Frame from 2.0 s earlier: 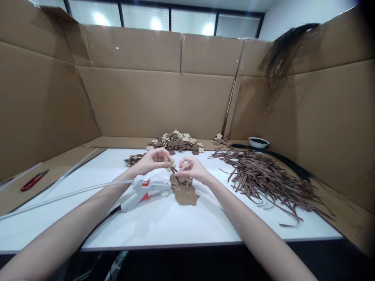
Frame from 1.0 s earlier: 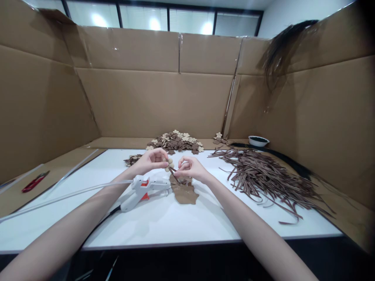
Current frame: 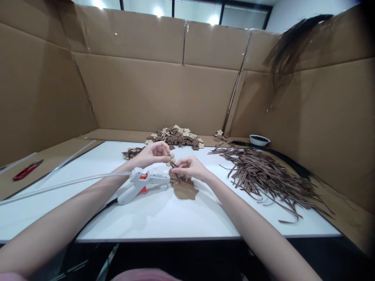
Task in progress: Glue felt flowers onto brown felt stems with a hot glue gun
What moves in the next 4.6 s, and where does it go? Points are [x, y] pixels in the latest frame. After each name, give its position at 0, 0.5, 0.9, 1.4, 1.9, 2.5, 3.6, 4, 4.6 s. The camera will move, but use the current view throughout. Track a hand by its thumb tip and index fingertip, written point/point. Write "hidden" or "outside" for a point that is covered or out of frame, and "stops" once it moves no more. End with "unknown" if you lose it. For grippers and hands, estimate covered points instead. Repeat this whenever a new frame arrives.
left hand: [172, 159]/[169, 153] [171, 159]/[168, 153] [175, 162]/[172, 156] [179, 165]/[175, 159] [177, 165]/[174, 158] [178, 165]/[173, 159] [178, 162]/[177, 156] [176, 162]/[175, 157] [175, 163]/[173, 159]
right hand: [173, 172]/[174, 172] [173, 167]/[173, 165] [173, 170]/[174, 153] [175, 171]/[176, 152] stops

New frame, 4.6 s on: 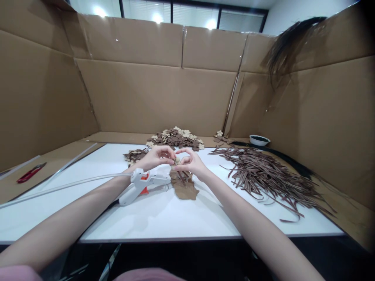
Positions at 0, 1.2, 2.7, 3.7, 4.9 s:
left hand: [176, 163]/[174, 160] [172, 161]/[168, 158] [161, 153]/[158, 151] [160, 152]/[156, 151] [162, 151]/[159, 150]

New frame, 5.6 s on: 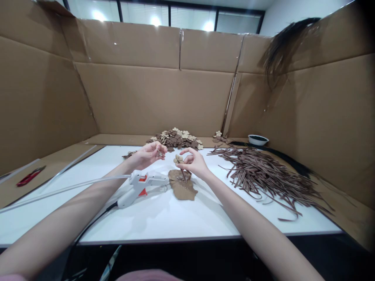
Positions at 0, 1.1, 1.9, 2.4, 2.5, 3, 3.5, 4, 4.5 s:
beige felt flowers on brown felt stems: [179, 163] [180, 162] [180, 163] [181, 161] [182, 161] [184, 160] [185, 159] [186, 154] [188, 152]
left hand: [159, 152]/[158, 151] [158, 150]/[156, 147] [160, 148]/[157, 147] [162, 151]/[160, 149] [163, 151]/[160, 149] [164, 152]/[162, 150] [167, 156]/[163, 154] [169, 158]/[166, 157] [172, 161]/[169, 160]
right hand: [178, 166]/[181, 156] [178, 166]/[181, 156] [178, 166]/[181, 156] [179, 165]/[183, 155] [180, 164]/[184, 155] [181, 163]/[185, 154] [182, 162]/[186, 153] [183, 158]/[189, 149] [185, 155]/[191, 147]

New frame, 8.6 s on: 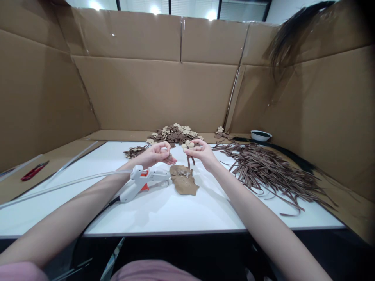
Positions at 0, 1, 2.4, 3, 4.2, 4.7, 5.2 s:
beige felt flowers on brown felt stems: [189, 149] [189, 149] [189, 149] [184, 156] [180, 161] [178, 161] [175, 157]
left hand: [170, 154]/[168, 152] [171, 152]/[170, 148] [172, 152]/[173, 157] [169, 161]/[167, 162] [175, 158]/[179, 146] [176, 160]/[178, 148] [174, 155]/[173, 145]
right hand: [186, 153]/[190, 144] [186, 153]/[190, 144] [186, 153]/[190, 144] [182, 159]/[184, 149] [177, 166]/[182, 155] [174, 166]/[180, 156] [175, 165]/[178, 154]

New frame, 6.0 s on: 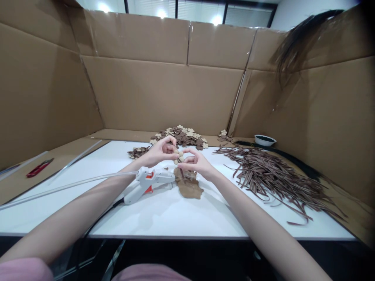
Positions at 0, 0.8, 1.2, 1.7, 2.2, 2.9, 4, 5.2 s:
beige felt flowers on brown felt stems: [181, 158] [182, 159] [182, 160] [182, 161] [179, 158] [162, 144] [158, 149] [158, 149]
left hand: [180, 157]/[175, 147] [181, 159]/[176, 149] [181, 156]/[177, 150] [181, 160]/[178, 151] [178, 157]/[173, 147] [161, 142]/[155, 136] [147, 141]/[145, 137] [162, 151]/[164, 147]
right hand: [179, 166]/[181, 155] [180, 164]/[182, 152] [180, 164]/[182, 152] [180, 165]/[181, 153] [180, 166]/[181, 154] [182, 166]/[183, 155] [206, 153]/[203, 147] [217, 161]/[219, 162]

